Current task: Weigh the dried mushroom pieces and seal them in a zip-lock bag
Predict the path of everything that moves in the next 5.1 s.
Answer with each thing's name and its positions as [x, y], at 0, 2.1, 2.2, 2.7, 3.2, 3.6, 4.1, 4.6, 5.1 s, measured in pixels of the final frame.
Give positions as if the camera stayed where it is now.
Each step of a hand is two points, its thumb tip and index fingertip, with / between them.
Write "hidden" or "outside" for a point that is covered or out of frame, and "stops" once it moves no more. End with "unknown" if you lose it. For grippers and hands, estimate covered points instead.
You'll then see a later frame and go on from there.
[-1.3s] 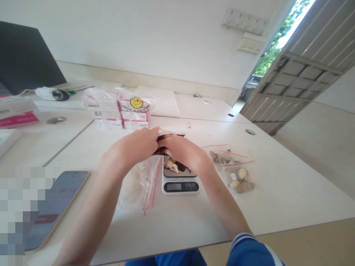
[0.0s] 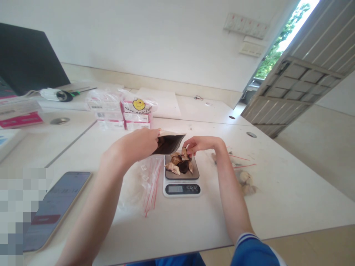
tan mushroom slice with dark edge: hidden [225, 146] [229, 148] [214, 179] stops
clear zip-lock bag: [143, 185] [143, 185] [143, 185] [143, 185] [154, 192] [150, 190] [151, 170] [151, 167] [152, 167]
right hand: [187, 156]/[183, 153] [230, 148]/[232, 153] [234, 149]/[234, 154] [219, 176]/[214, 178] [159, 194]/[157, 202] [176, 187]/[174, 199] [196, 173]/[193, 162] [178, 164]/[180, 150] [180, 163]/[180, 154]

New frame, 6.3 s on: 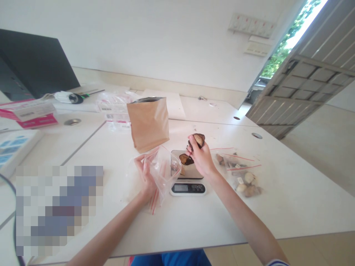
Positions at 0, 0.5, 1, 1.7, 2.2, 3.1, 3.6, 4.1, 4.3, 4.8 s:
clear zip-lock bag: [161, 168] [157, 171] [158, 168] [161, 170] [159, 175] [160, 169] [160, 165] [168, 167] [170, 174] [165, 190]
handful of dried mushroom pieces: [196, 142] [153, 164] [154, 164] [155, 165] [154, 167] [152, 165] [151, 165] [156, 180] [155, 182] [153, 200]
handful of dried mushroom pieces: [185, 160] [185, 160] [180, 165] [181, 145] [165, 167] [163, 165] [161, 164] [163, 166] [166, 176] [165, 194]
small dark mushroom piece: [189, 148] [189, 148] [189, 148] [189, 148] [189, 148] [187, 146] [156, 158] hidden hidden hidden
left hand: [145, 161]/[145, 160] [142, 158]/[144, 157] [139, 157]/[140, 157] [142, 158]/[143, 158] [143, 163]/[145, 159] [138, 155]/[140, 156] [137, 156]/[143, 156] [145, 169]/[155, 156] [137, 171]/[136, 159] [162, 199]/[161, 183]
right hand: [189, 136]/[189, 140] [154, 167]/[152, 148] [174, 168]/[175, 156] [181, 142]/[178, 138] [162, 174]/[156, 167] [187, 144]/[185, 143] [160, 146]/[160, 146] [173, 174]/[179, 161] [192, 173]/[192, 174] [188, 175]/[187, 177]

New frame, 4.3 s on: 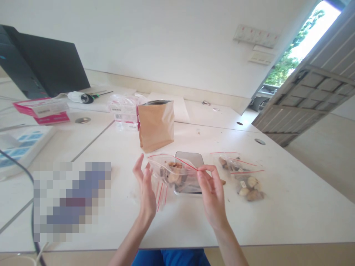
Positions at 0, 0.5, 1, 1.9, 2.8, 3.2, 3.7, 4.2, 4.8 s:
clear zip-lock bag: [175, 174] [170, 189] [170, 188] [178, 197] [183, 201] [183, 203] [184, 204] stops
handful of dried mushroom pieces: [169, 176] [165, 193] [164, 192] [179, 204] [181, 205] [182, 207] [182, 209] [180, 208] [179, 208]
handful of dried mushroom pieces: [176, 173] [173, 191] [173, 189] [191, 196] [195, 203] [195, 204] [196, 206] [194, 207] [193, 208]
left hand: [147, 169]/[144, 157] [169, 196]/[167, 181] [163, 191]/[166, 179] [157, 182]/[158, 181] [162, 185]/[162, 186] [161, 185]/[160, 185] [167, 188]/[167, 190] [165, 190]/[169, 190] [169, 193]/[170, 195]
right hand: [199, 172]/[198, 174] [194, 175]/[192, 177] [194, 183]/[180, 178] [203, 180]/[191, 184] [212, 186]/[199, 188] [211, 187]/[201, 190] [203, 190]/[201, 190] [204, 192]/[200, 191] [200, 194]/[199, 198]

